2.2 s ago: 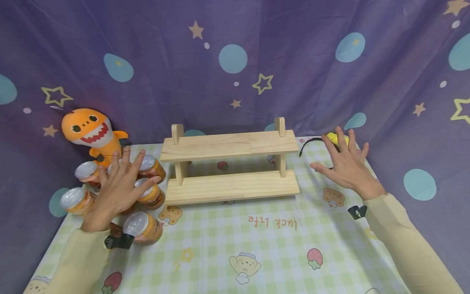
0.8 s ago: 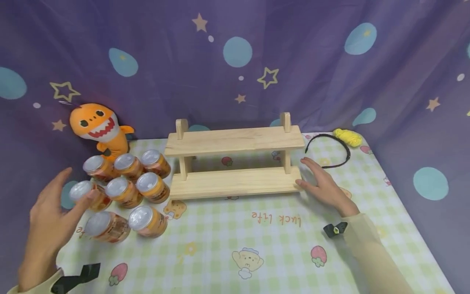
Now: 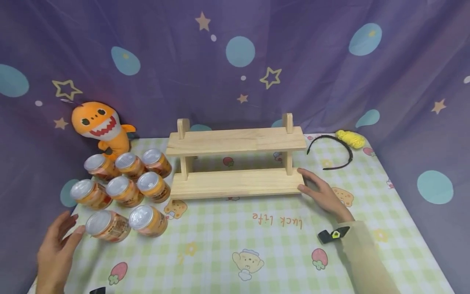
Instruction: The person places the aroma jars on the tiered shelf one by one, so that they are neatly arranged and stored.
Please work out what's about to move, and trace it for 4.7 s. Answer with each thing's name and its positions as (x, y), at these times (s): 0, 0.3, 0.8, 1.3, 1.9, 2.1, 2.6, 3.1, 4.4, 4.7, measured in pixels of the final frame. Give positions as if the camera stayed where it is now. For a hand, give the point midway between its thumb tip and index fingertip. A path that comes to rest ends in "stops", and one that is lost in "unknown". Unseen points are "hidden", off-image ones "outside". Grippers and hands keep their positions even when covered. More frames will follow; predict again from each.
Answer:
orange aroma jar with silver lid: (109, 226) (109, 226) (108, 226) (108, 227) (98, 223) (94, 220) (101, 197) (140, 170) (216, 133) (233, 130)
left hand: (70, 217) (89, 220) (100, 222) (99, 222) (87, 217) (82, 213) (92, 190) (130, 161) (211, 124) (230, 120)

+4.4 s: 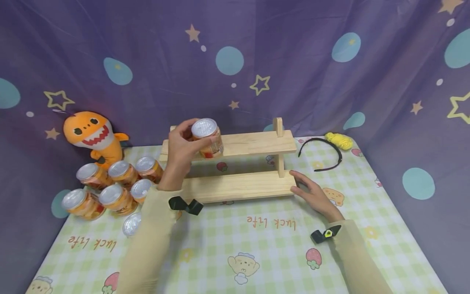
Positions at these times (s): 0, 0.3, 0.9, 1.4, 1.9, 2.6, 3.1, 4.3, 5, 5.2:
orange aroma jar with silver lid: (208, 138) (224, 134) (253, 128) (263, 129) (268, 128) stops
left hand: (203, 129) (222, 125) (252, 119) (262, 120) (266, 119) (259, 115) (219, 123) (139, 182) (128, 212) (133, 217)

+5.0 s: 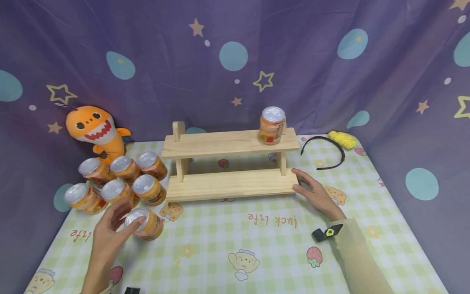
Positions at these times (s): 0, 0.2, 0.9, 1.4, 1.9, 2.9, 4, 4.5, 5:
orange aroma jar with silver lid: (145, 224) (144, 223) (144, 224) (144, 223) (143, 213) (171, 175) (221, 136) (234, 130) (240, 128)
left hand: (130, 207) (135, 213) (138, 218) (137, 218) (135, 208) (166, 169) (219, 127) (234, 121) (240, 118)

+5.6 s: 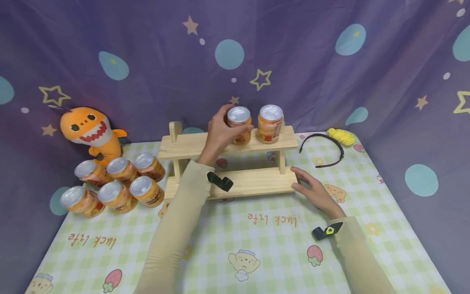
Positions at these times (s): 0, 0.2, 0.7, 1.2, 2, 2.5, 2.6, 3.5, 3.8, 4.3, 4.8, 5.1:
orange aroma jar with silver lid: (82, 202) (82, 202) (82, 202) (82, 202) (82, 202) (82, 202) (82, 202) (82, 201) (82, 201) (80, 202) (66, 196) (63, 186)
left hand: (237, 114) (232, 111) (200, 111) (158, 131) (74, 165) (51, 182) (52, 183) (74, 193) (75, 195) (73, 194) (58, 188) (55, 177)

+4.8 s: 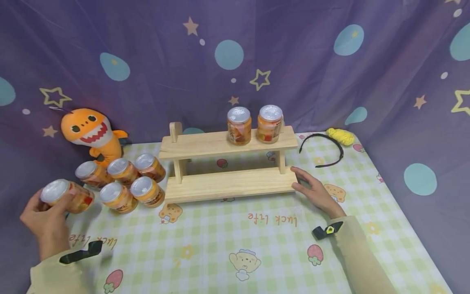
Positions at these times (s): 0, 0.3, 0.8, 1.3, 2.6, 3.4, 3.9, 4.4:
orange aroma jar with silver lid: (68, 196) (65, 187) (86, 169) (118, 155) (196, 132) (209, 130) stops
left hand: (59, 189) (56, 177) (80, 159) (112, 143) (193, 122) (207, 121) (198, 117) (165, 114)

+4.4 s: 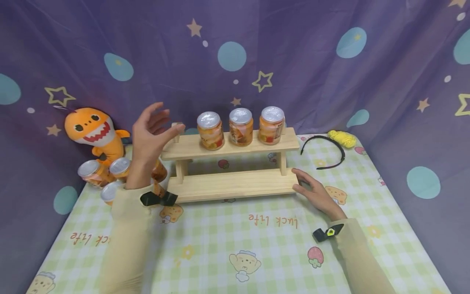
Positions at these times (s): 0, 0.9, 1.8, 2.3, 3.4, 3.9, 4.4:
orange aroma jar with silver lid: (111, 194) (111, 194) (111, 194) (120, 197) (107, 190) (105, 176) (121, 160)
left hand: (168, 114) (93, 150) (104, 189) (112, 191) (97, 185) (96, 169) (111, 149)

